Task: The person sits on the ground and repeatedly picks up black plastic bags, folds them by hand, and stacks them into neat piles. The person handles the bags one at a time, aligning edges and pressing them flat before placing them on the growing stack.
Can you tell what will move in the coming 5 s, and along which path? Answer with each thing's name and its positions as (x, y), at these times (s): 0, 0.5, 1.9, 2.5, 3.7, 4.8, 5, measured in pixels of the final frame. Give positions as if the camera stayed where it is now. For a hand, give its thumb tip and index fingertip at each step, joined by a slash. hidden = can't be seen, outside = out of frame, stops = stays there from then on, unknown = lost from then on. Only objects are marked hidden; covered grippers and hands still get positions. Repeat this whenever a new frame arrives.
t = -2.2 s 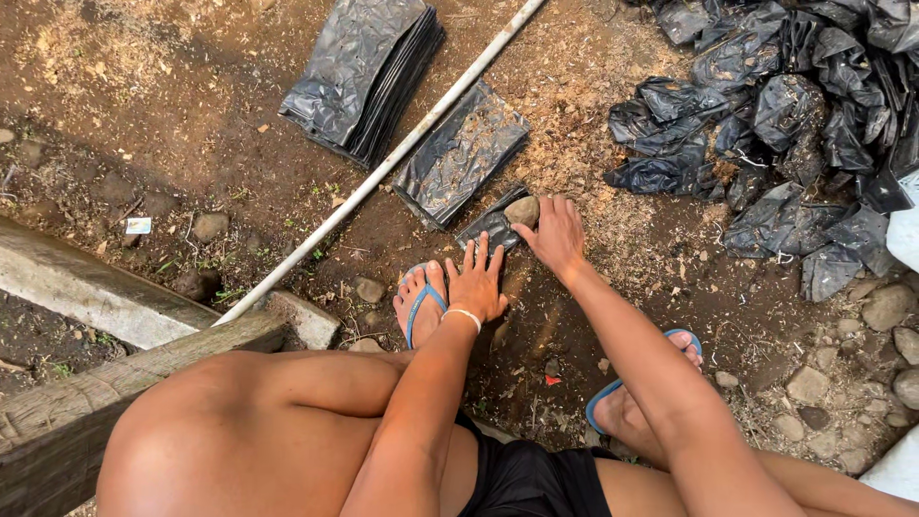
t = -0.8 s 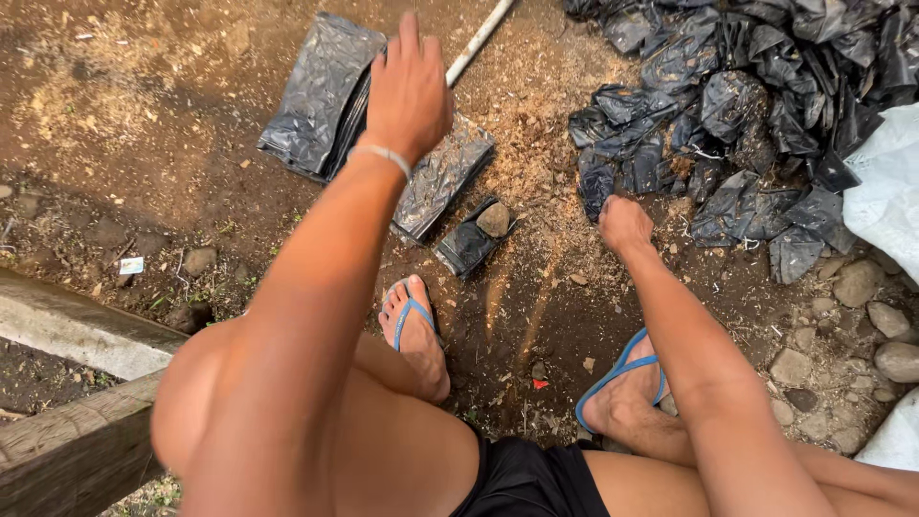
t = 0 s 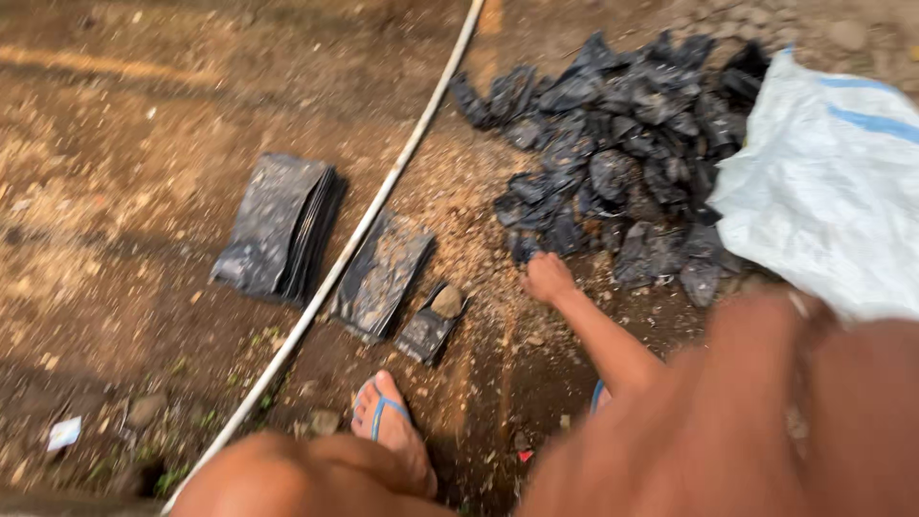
black plastic bag: (526, 247) (547, 233) (549, 118) (551, 143) (562, 168) (514, 146) (517, 145)
left hand: outside/(902, 418) (768, 434)/(773, 367) (499, 154)/(504, 144) (485, 151)/(490, 141) (489, 136)/(487, 130) (433, 130)/(441, 128) (433, 131)/(442, 128)
right hand: (525, 279)/(539, 275) (551, 223)/(573, 218) (591, 151)/(610, 121) (596, 161)/(601, 134) (627, 143)/(620, 163) (569, 204)/(570, 178) (568, 199)/(568, 195)

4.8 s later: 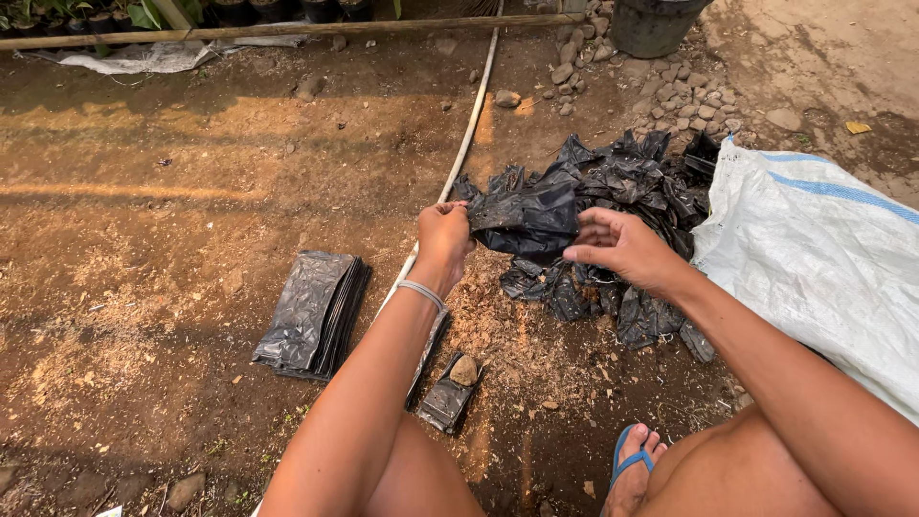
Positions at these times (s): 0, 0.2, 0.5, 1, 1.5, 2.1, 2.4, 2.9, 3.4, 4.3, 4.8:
black plastic bag: (526, 215) (528, 212) (526, 211) (532, 193) (582, 182) (549, 241) (554, 257) (535, 239) (532, 236) (511, 203) (493, 171)
left hand: (463, 207)/(470, 206) (464, 208)/(470, 206) (459, 201)/(462, 200) (489, 188)/(480, 179) (563, 230)/(555, 215) (516, 202)/(510, 215) (538, 226)/(531, 211) (512, 222)/(506, 220) (508, 216)/(503, 213) (461, 193)/(463, 198) (453, 187)/(465, 184)
right hand: (571, 253)/(570, 235) (570, 250)/(570, 249) (573, 244)/(573, 246) (570, 211)/(547, 244) (603, 198)/(600, 188) (554, 233)/(565, 219) (551, 237)/(558, 218) (565, 250)/(578, 197) (547, 274)/(555, 203) (559, 226)/(560, 219) (556, 230)/(549, 234)

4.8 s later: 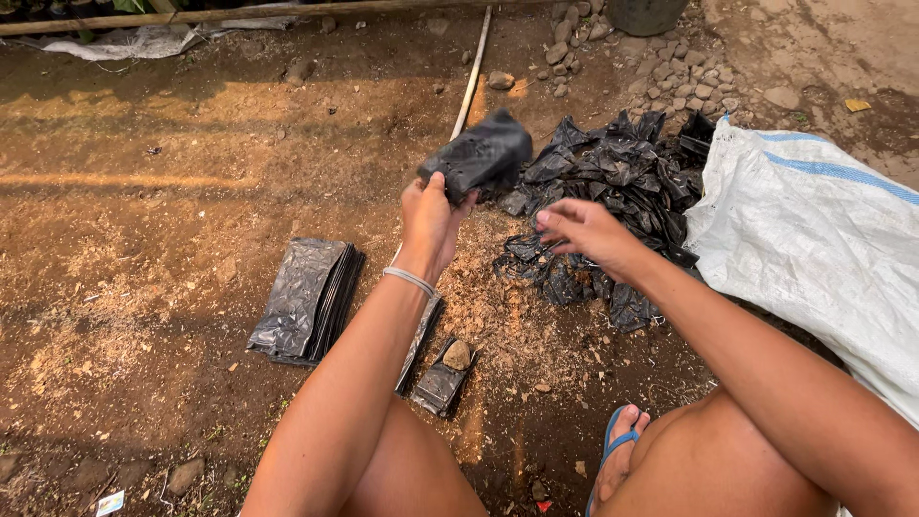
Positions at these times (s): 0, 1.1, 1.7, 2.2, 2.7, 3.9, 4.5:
black plastic bag: (478, 155) (554, 214) (553, 229) (541, 232) (538, 227) (556, 211) (554, 208)
left hand: (438, 172)/(451, 169) (540, 211)/(535, 209) (538, 217)/(527, 206) (523, 224)/(510, 215) (526, 208)/(515, 202) (527, 216)/(524, 220) (533, 216)/(523, 215)
right hand: (542, 214)/(536, 219) (581, 195)/(579, 195) (575, 215)/(586, 222) (561, 225)/(580, 232) (562, 217)/(570, 225) (589, 193)/(589, 195) (572, 202)/(564, 197)

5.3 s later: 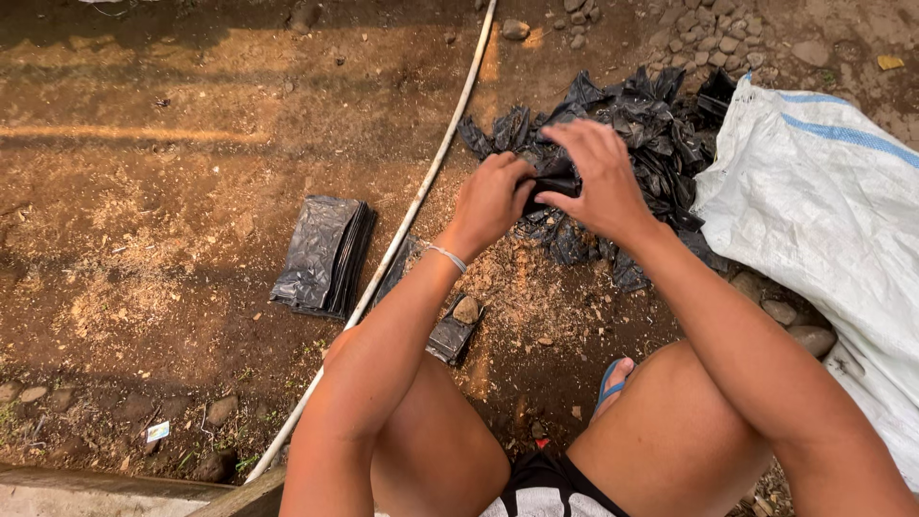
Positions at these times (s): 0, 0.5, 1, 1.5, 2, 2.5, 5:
black plastic bag: (550, 190) (554, 207) (552, 228) (501, 145) (581, 124) (599, 138) hidden
left hand: (529, 185)/(528, 176) (515, 191)/(513, 186) (522, 208)/(527, 197) (450, 146)/(453, 144) (532, 164)/(528, 157) (577, 196)/(564, 207) (511, 182)/(508, 168)
right hand: (541, 200)/(549, 133) (581, 188)/(582, 176) (554, 207)/(555, 197) (615, 165)/(617, 157) (586, 156)/(580, 150) (642, 126)/(639, 139) (514, 228)/(512, 222)

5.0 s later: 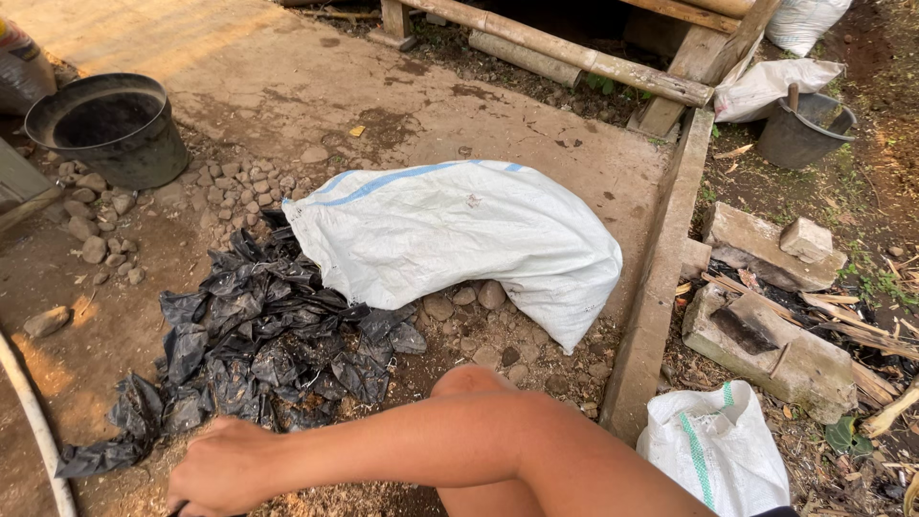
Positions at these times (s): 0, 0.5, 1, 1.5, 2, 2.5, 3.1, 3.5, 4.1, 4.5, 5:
black plastic bag: hidden (251, 492) outside outside stops
black plastic bag: (359, 371) (359, 371) (359, 371) (359, 371) (368, 352) (97, 477) (108, 500) (81, 509) (116, 498) (101, 490) (125, 473)
left hand: (141, 487)/(128, 477) outside outside outside outside (162, 467)/(121, 434) (129, 497)/(105, 477) outside/(45, 509) (106, 504)/(78, 479) (84, 495)/(69, 494) (93, 498)/(74, 486)
right hand: outside/(183, 516) (294, 463)/(286, 450) (372, 516)/(377, 510) (378, 402)/(385, 387) (339, 340)/(347, 344) (212, 486)/(180, 463) (213, 441)/(217, 432) (217, 444)/(221, 437) (210, 419)/(207, 419) (215, 428)/(197, 413) (223, 397)/(221, 397)

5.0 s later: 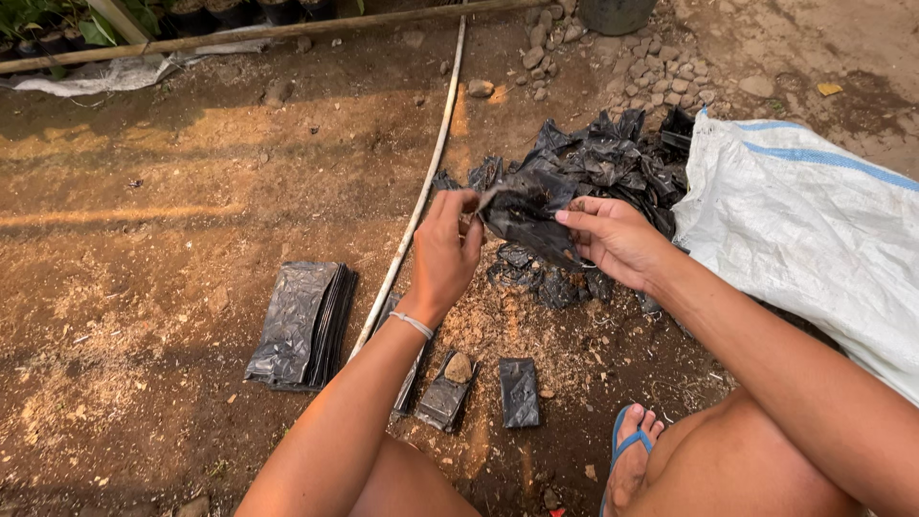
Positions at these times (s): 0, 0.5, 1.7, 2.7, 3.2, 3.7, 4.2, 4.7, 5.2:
black plastic bag: (531, 215) (526, 222) (502, 203) (522, 231) (532, 264) (473, 219) (524, 231) (496, 210) (513, 249)
left hand: (473, 217)/(472, 201) (470, 215)/(466, 200) (449, 211)/(443, 207) (462, 210)/(460, 212) (500, 225)/(502, 223) (430, 195)/(431, 196) (497, 216)/(495, 216) (452, 195)/(445, 194) (475, 203)/(474, 202)
right hand: (566, 214)/(562, 214) (571, 212)/(574, 193) (552, 229)/(557, 224) (569, 232)/(571, 229) (531, 239)/(526, 221) (551, 223)/(554, 210) (523, 238)/(531, 229) (562, 219)/(555, 199) (525, 238)/(524, 230)

